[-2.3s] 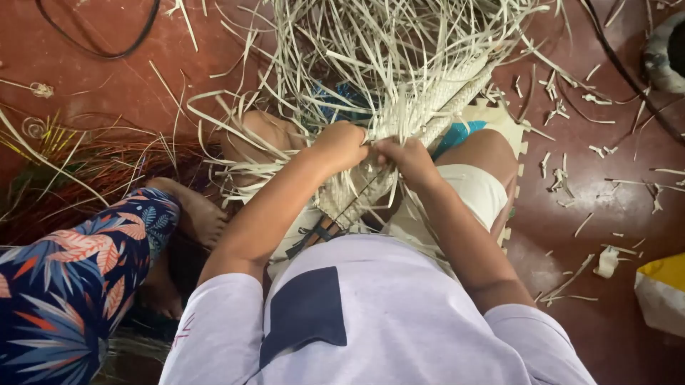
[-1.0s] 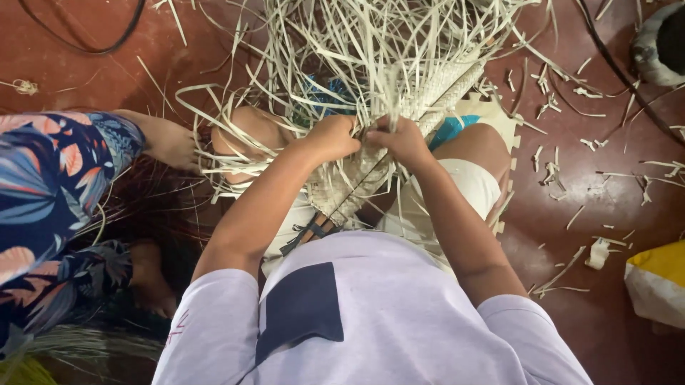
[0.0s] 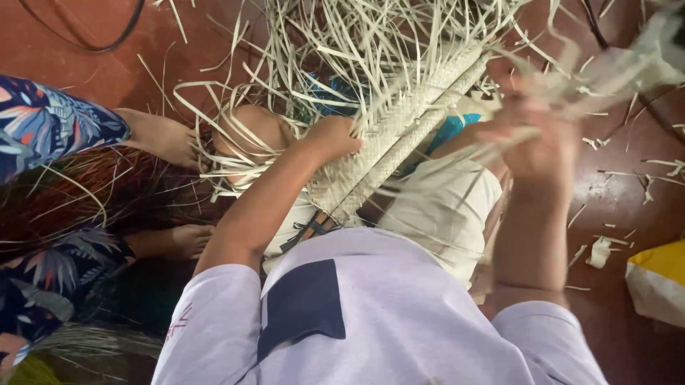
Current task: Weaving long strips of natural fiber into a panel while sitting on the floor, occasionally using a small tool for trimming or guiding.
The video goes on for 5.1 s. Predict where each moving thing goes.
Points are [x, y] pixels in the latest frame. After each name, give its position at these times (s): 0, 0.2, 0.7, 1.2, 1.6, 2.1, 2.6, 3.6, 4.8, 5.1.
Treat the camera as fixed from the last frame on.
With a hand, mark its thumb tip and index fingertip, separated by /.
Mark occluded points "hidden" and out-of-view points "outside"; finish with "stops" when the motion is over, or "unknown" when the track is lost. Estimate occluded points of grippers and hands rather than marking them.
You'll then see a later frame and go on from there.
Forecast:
left hand: [354, 147]/[354, 137] [363, 147]/[357, 131] [364, 129]/[356, 134] outside [402, 193]/[407, 167] [390, 207]/[375, 197] [383, 208]/[376, 201] [374, 180]/[377, 165] [315, 143]/[326, 158] [328, 136]/[341, 129]
right hand: [529, 109]/[516, 100] [474, 114]/[500, 136] [360, 185]/[368, 158] [398, 233]/[409, 231] [431, 224]/[431, 202] [502, 157]/[512, 159] [360, 136]/[356, 134] [369, 137]/[377, 143] [329, 209]/[302, 210] [324, 240]/[298, 244]

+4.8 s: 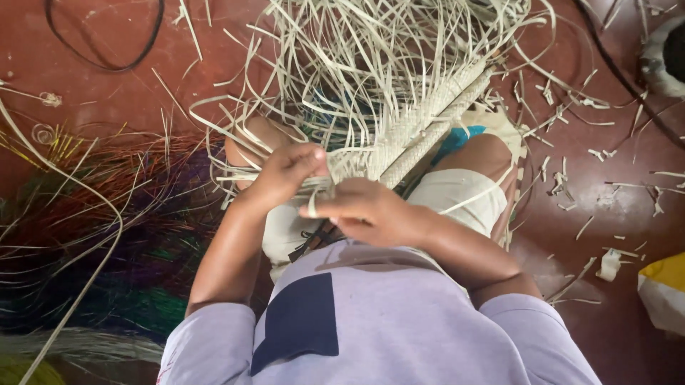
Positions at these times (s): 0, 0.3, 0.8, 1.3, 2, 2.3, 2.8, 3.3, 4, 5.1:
left hand: [321, 149]/[331, 164] [333, 141]/[346, 137] [355, 170]/[369, 155] [18, 206]/[20, 205] [341, 149]/[337, 153] [341, 154]/[337, 155] [335, 151]/[333, 162] [339, 150]/[341, 153] [343, 147]/[342, 153] [344, 150]/[341, 152]
right hand: [333, 212]/[307, 212] [328, 243]/[303, 245] [333, 240]/[305, 240] [388, 140]/[379, 131] [370, 150]/[365, 145] [347, 138]/[346, 143] [338, 187]/[338, 181] [386, 252]/[377, 231] [346, 173]/[350, 179] [351, 123]/[355, 125]

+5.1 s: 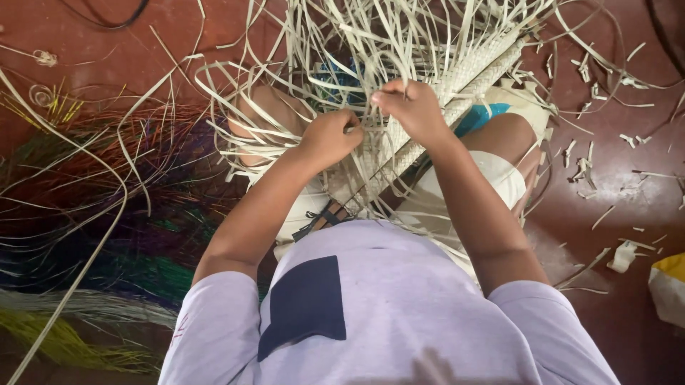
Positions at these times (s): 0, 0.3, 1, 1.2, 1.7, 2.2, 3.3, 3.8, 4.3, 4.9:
left hand: [362, 127]/[358, 129] [371, 131]/[366, 132] [370, 120]/[350, 136] [370, 121]/[356, 132] [370, 131]/[354, 136] [371, 130]/[358, 143] [383, 130]/[373, 132] [377, 127]/[364, 128] [389, 128]/[369, 141] [374, 129]/[356, 137]
right hand: [371, 98]/[375, 100] [364, 152]/[369, 146] [370, 149]/[371, 147] [374, 136]/[374, 143] [445, 51]/[432, 59] [377, 116]/[380, 126] [377, 138]/[379, 138] [412, 86]/[418, 107] [379, 152]/[382, 145] [384, 142]/[385, 147]

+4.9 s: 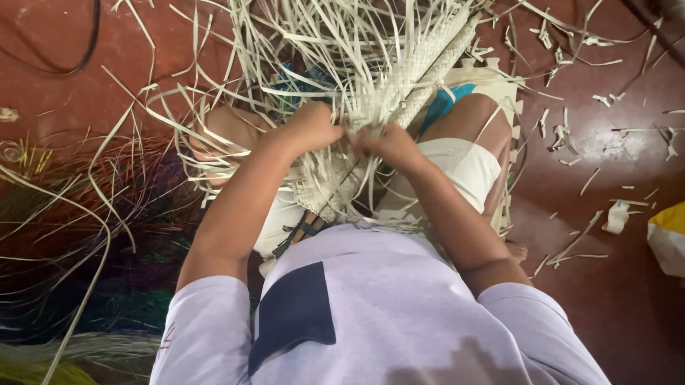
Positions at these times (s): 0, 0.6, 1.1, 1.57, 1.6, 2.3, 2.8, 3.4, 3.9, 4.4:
left hand: [338, 133]/[324, 143] [342, 131]/[328, 144] [344, 131]/[327, 145] [351, 128]/[341, 135] [350, 128]/[335, 135] [349, 117]/[339, 115] [302, 15]/[304, 21] [368, 149]/[364, 156] [363, 157]/[373, 157] [376, 110]/[378, 105]
right hand: [350, 145]/[354, 149] [354, 124]/[356, 118] [350, 147]/[360, 150] [467, 101]/[454, 87] [473, 99]/[456, 79] [361, 192]/[369, 166] [430, 237]/[425, 214] [388, 171]/[382, 164] [439, 90]/[455, 87] [382, 151]/[379, 148]

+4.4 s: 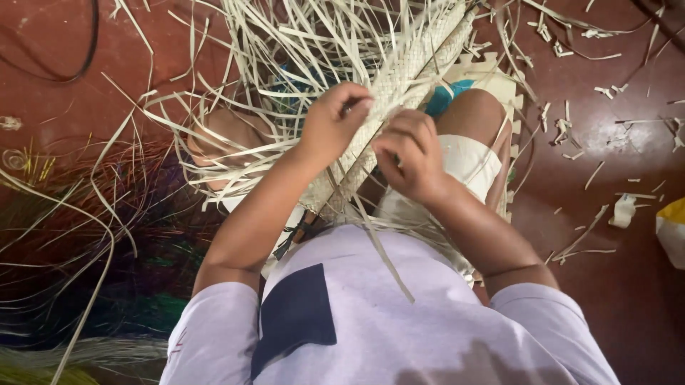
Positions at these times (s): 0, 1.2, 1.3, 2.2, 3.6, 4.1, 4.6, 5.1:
woven fiber panel with loose strips: [383, 113] [380, 114] [379, 113] [379, 112] [378, 115] [378, 113] [372, 114] [374, 126]
left hand: [370, 105]/[372, 99] [337, 103]/[321, 116] [335, 115]/[322, 123] [338, 132]/[327, 123] [364, 121]/[342, 123] [361, 127]/[345, 132] [324, 89]/[316, 87] [368, 221]/[366, 189]
right hand: [376, 145]/[372, 143] [359, 121]/[360, 122] [357, 123]/[360, 120] [357, 124]/[358, 121] [397, 91]/[396, 102] [399, 102]/[403, 110] [401, 70]/[390, 64] [392, 122]/[379, 120]

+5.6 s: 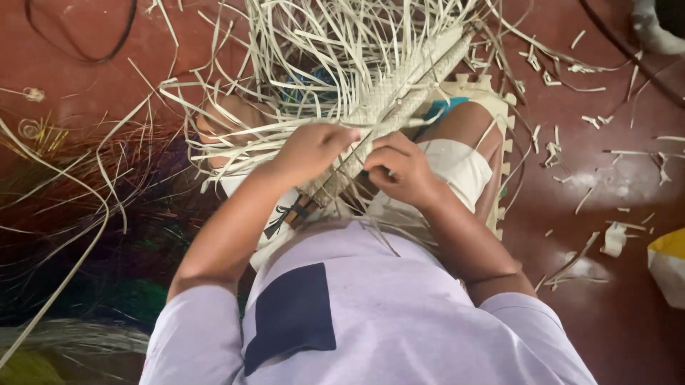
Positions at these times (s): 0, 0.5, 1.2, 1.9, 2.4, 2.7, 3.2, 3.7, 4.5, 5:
left hand: [355, 133]/[354, 147] [369, 86]/[376, 82] [343, 98]/[319, 118] [348, 122]/[332, 109] [341, 103]/[330, 112] [345, 116]/[323, 119] [340, 111]/[330, 123] [345, 114]/[326, 120] [346, 106]/[333, 118] [346, 100]/[335, 113]
right hand: [374, 158]/[363, 165] [398, 81]/[391, 70] [387, 70]/[390, 68] [383, 61]/[379, 53] [354, 81]/[348, 79] [353, 98]/[345, 89] [355, 130]/[347, 125] [352, 148]/[344, 139] [365, 100]/[359, 94] [362, 120]/[356, 115]

